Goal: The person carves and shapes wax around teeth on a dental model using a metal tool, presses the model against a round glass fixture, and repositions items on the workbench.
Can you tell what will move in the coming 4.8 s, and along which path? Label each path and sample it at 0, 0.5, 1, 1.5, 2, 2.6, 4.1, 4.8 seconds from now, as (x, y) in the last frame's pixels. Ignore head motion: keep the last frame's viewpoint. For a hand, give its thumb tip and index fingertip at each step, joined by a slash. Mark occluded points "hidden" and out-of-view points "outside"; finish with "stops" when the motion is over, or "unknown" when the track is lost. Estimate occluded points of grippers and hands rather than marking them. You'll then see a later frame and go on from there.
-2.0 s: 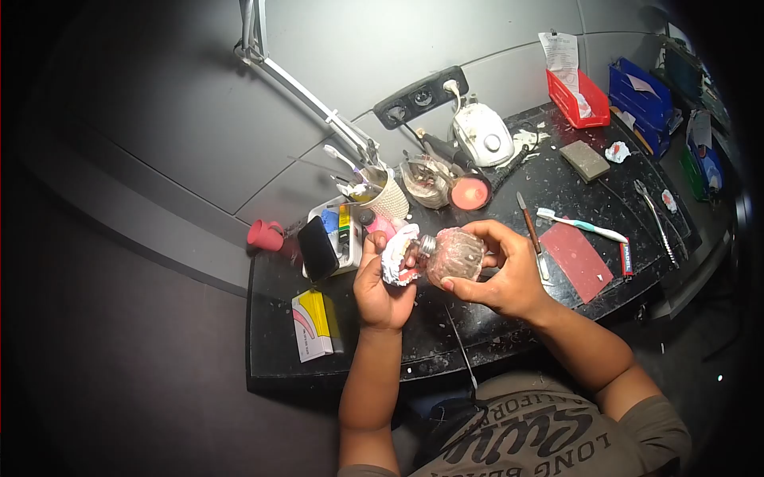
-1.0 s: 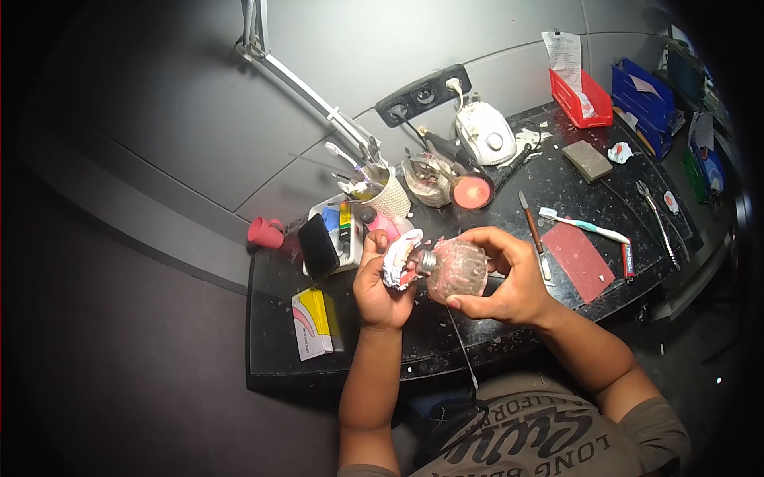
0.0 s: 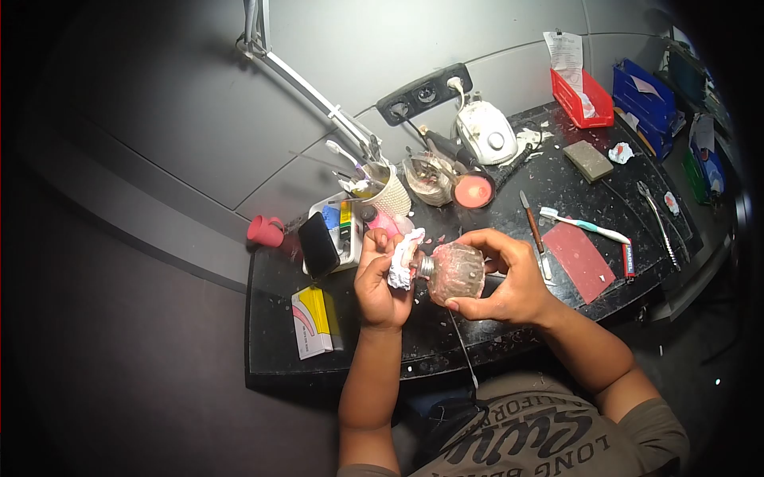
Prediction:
white dental model with pink wax: (405, 259) (400, 255) (396, 258) (398, 240) (402, 232) (402, 235) (416, 244) (418, 252)
round glass spirit burner: (455, 273) (475, 249) (471, 267) (472, 278) (477, 272) (488, 256) stops
left hand: (391, 252)/(382, 238) (387, 251)/(377, 237) (380, 248)/(373, 237) (385, 242)/(375, 215) (406, 243)/(368, 201) (390, 237)/(376, 210) (430, 261)/(386, 241) (444, 268)/(395, 267)
right hand: (451, 302)/(457, 245) (472, 274)/(476, 221) (469, 296)/(477, 234) (466, 298)/(480, 248) (470, 292)/(488, 246) (483, 274)/(503, 229) (532, 282)/(540, 268) (548, 287)/(548, 283)

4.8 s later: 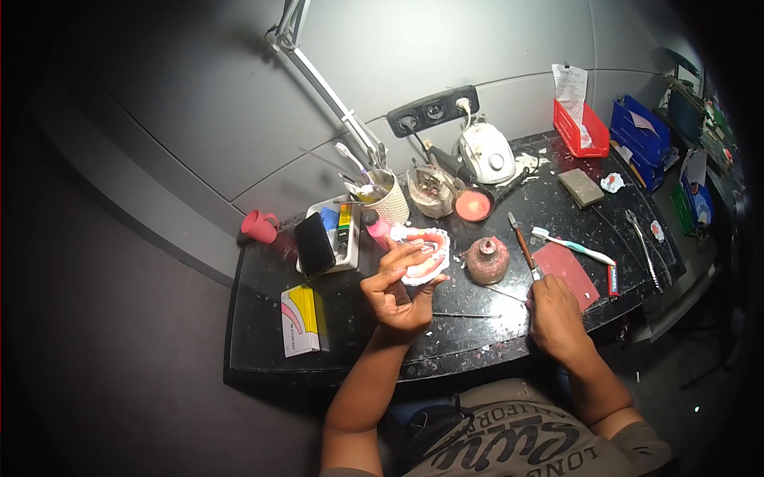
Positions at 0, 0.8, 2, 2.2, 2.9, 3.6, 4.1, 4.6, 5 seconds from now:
white dental model with pink wax: (421, 254) (432, 256) (432, 293) (445, 277) (454, 266) stops
flat metal carving knife: (525, 302) (546, 331) (523, 289) (528, 287) (495, 329) (487, 336) (495, 332) (495, 332) (506, 324)
left hand: (443, 272)/(400, 266) (433, 273)/(404, 241) (414, 249)/(461, 258) (423, 255)/(455, 234) (472, 298)/(435, 263) (464, 303)/(430, 270) (469, 311)/(430, 265) (469, 313)/(430, 264) (465, 291)/(433, 255)
right hand: (536, 300)/(537, 296) (564, 336)/(561, 329) (489, 286)/(489, 276) (494, 279)/(494, 268) (462, 303)/(463, 285) (454, 308)/(452, 289) (461, 304)/(460, 285) (459, 306)/(460, 289) (472, 299)/(472, 283)

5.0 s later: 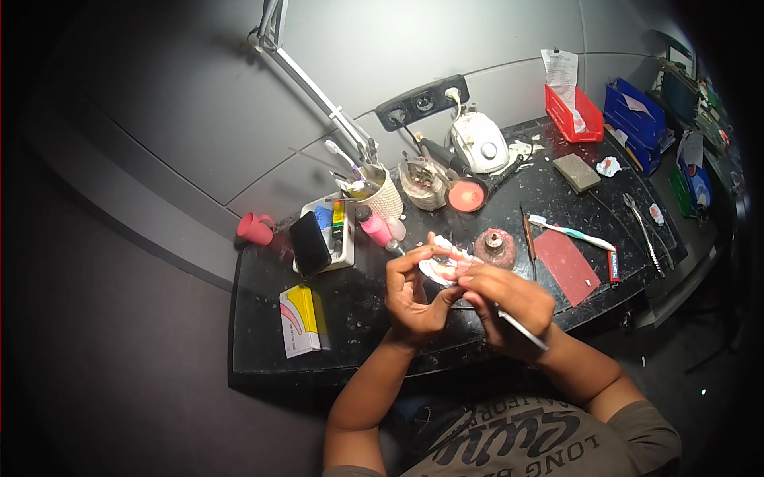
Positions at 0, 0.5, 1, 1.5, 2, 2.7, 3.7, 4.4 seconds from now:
white dental model with pink wax: (445, 262) (436, 280) (436, 282) (433, 281) (433, 281) (440, 267) stops
flat metal carving knife: (504, 316) (502, 285) (501, 292) (500, 288) (500, 285) (502, 317) (499, 319) (522, 304)
left hand: (461, 284)/(426, 249) (413, 263)/(437, 234) (412, 265)/(436, 239) (411, 264)/(436, 238) (413, 265)/(437, 237) (456, 294)/(420, 251) (458, 295)/(421, 256) (466, 292)/(421, 270)
right hand: (467, 292)/(466, 276) (465, 272)/(461, 260) (461, 275)/(455, 263) (459, 275)/(453, 263) (461, 273)/(456, 263) (461, 294)/(460, 275) (460, 296)/(458, 275) (481, 275)/(483, 259)

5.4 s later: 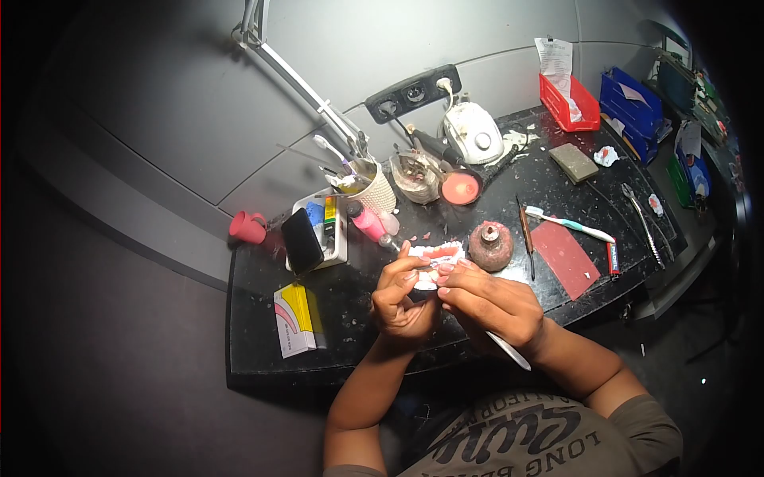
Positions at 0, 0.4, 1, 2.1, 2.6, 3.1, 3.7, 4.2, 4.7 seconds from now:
flat metal carving knife: (489, 334) (492, 334) (496, 331) (515, 274) (514, 266) (526, 251) (519, 312) (496, 338) (500, 336)
right hand: (458, 312)/(448, 285) (461, 309)/(449, 285) (465, 307)/(452, 284) (473, 272)/(466, 263) (473, 274)/(461, 266) (488, 263)/(475, 259) (469, 301)/(481, 274) (458, 310)/(452, 289) (459, 310)/(453, 288)

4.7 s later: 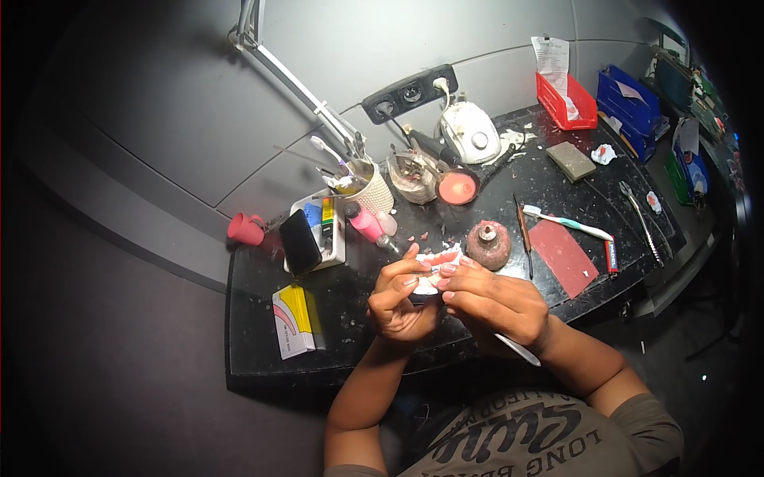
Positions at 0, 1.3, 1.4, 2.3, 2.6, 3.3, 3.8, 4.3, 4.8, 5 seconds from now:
flat metal carving knife: (498, 335) (504, 325) (504, 324) (504, 326) (501, 326) (514, 320) (512, 318) (509, 307) (508, 286) (506, 293)
left hand: (452, 287)/(411, 278) (453, 293)/(408, 269) (454, 292)/(409, 271) (454, 285)/(418, 279) (457, 291)/(417, 279) (452, 295)/(408, 265) (449, 294)/(410, 261) (456, 292)/(418, 264) (433, 264)/(408, 235) (403, 261)/(416, 241)
right hand: (457, 310)/(450, 288) (464, 301)/(458, 281) (464, 300)/(459, 281) (460, 303)/(460, 286) (459, 304)/(458, 285) (473, 295)/(469, 283) (470, 300)/(468, 280) (476, 294)/(469, 272) (469, 281)/(467, 268) (460, 291)/(459, 277)

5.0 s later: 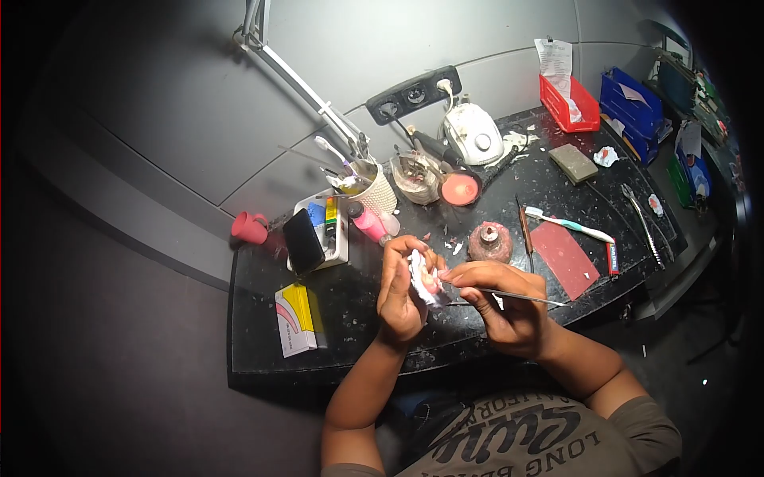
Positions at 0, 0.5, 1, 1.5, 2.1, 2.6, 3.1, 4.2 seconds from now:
white dental model with pink wax: (425, 279) (420, 291) (419, 290) (420, 291) (419, 293) (418, 296) (421, 279) (415, 282)
flat metal carving knife: (506, 293) (488, 293) (488, 291) (488, 283) (488, 274) (495, 264) (491, 329) (568, 267)
left hand: (405, 261)/(418, 241) (398, 257)/(416, 260) (401, 257)/(413, 258) (403, 261)/(415, 259) (404, 254)/(419, 259) (404, 252)/(423, 260) (399, 250)/(416, 250) (418, 305)/(401, 286)
right hand: (460, 290)/(460, 277) (449, 291)/(440, 281) (451, 289)/(439, 284) (451, 287)/(441, 284) (455, 282)/(441, 281) (465, 275)/(456, 271) (451, 305)/(445, 287) (545, 266)/(540, 268)

